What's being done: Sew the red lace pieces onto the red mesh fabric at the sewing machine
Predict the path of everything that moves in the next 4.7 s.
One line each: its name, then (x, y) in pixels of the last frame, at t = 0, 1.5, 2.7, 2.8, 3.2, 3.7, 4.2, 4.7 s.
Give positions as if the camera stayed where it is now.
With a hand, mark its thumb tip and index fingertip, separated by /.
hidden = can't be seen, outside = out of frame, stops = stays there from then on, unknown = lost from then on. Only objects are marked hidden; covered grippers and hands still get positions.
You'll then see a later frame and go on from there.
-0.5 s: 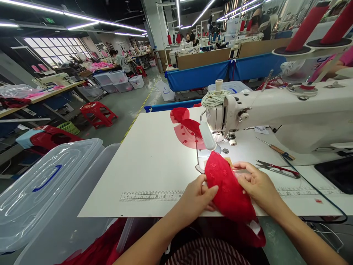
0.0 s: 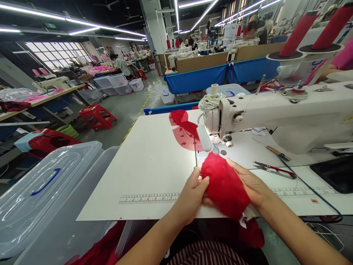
red lace and mesh garment piece: (225, 187) (224, 187) (222, 180) (223, 180) (226, 183) (226, 183) (231, 185) (232, 186)
left hand: (213, 174)/(212, 172) (215, 166)/(209, 169) (200, 155)/(201, 156) (203, 156)/(207, 159) (210, 161)/(205, 159) (212, 160)/(204, 163) (207, 164)/(204, 168) (219, 170)/(214, 175)

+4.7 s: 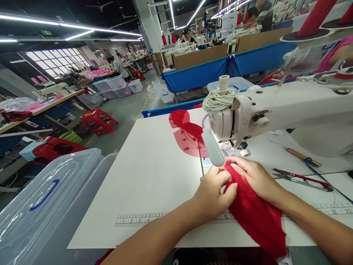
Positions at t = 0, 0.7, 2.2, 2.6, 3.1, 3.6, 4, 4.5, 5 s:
red lace and mesh garment piece: (253, 208) (253, 211) (243, 202) (243, 201) (243, 201) (242, 201) (243, 200) stops
left hand: (233, 185)/(227, 192) (232, 182)/(225, 182) (220, 176)/(224, 164) (221, 177)/(224, 164) (220, 176)/(224, 163) (228, 185)/(224, 163) (234, 188)/(225, 162) (233, 187)/(225, 161) (237, 193)/(222, 174)
right hand: (233, 166)/(224, 165) (232, 172)/(220, 171) (238, 171)/(222, 168) (239, 170)/(223, 166) (238, 168)/(224, 166) stops

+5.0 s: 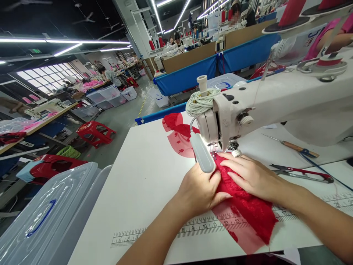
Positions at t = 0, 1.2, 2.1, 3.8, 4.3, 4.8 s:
red lace and mesh garment piece: (242, 200) (243, 197) (235, 191) (227, 163) (231, 162) (231, 161)
left hand: (234, 197)/(219, 176) (239, 199)/(221, 167) unknown
right hand: (231, 169)/(220, 169) (234, 166)/(225, 169) (234, 161)/(220, 163) (237, 162)/(237, 162) (242, 153)/(240, 154) (239, 154)/(235, 154)

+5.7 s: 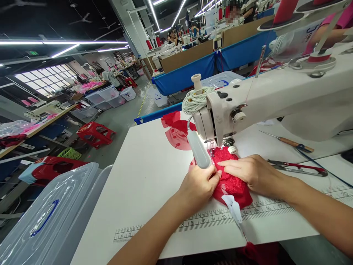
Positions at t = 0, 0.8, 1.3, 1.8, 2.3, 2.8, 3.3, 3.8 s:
left hand: (221, 179)/(217, 177) (230, 200)/(222, 171) (228, 196)/(220, 168) (227, 194)/(219, 166) (226, 194)/(218, 165) (225, 189)/(217, 163) (216, 181)/(218, 165) (210, 177)/(218, 167)
right hand: (231, 171)/(225, 175) (231, 170)/(222, 172) (232, 166)/(221, 169) (233, 166)/(219, 167) (233, 165)/(219, 167) (231, 162)/(223, 166) (229, 162)/(228, 169) (230, 159)/(234, 169)

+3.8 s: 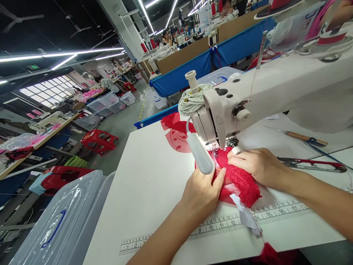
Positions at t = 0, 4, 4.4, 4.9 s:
red lace and mesh garment piece: (235, 179) (235, 179) (233, 178) (230, 174)
left hand: (216, 180)/(223, 168) (248, 217)/(228, 174) (246, 212)/(227, 173) (233, 193)/(222, 167)
right hand: (235, 160)/(240, 170) (239, 166)/(242, 176) (240, 166)/(244, 176) (241, 163)/(241, 172)

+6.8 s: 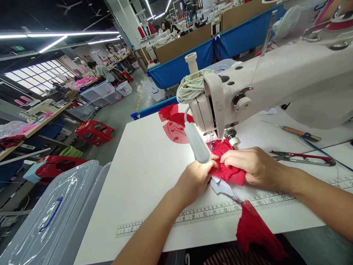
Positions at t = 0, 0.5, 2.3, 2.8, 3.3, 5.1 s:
red lace and mesh garment piece: (224, 162) (220, 154) (221, 151) (221, 152) (222, 153) (226, 163)
right hand: (232, 167)/(225, 170) (227, 159)/(228, 168) (240, 144)/(236, 151) (241, 148)/(236, 151) (243, 145)/(237, 150) (236, 159)/(229, 166)

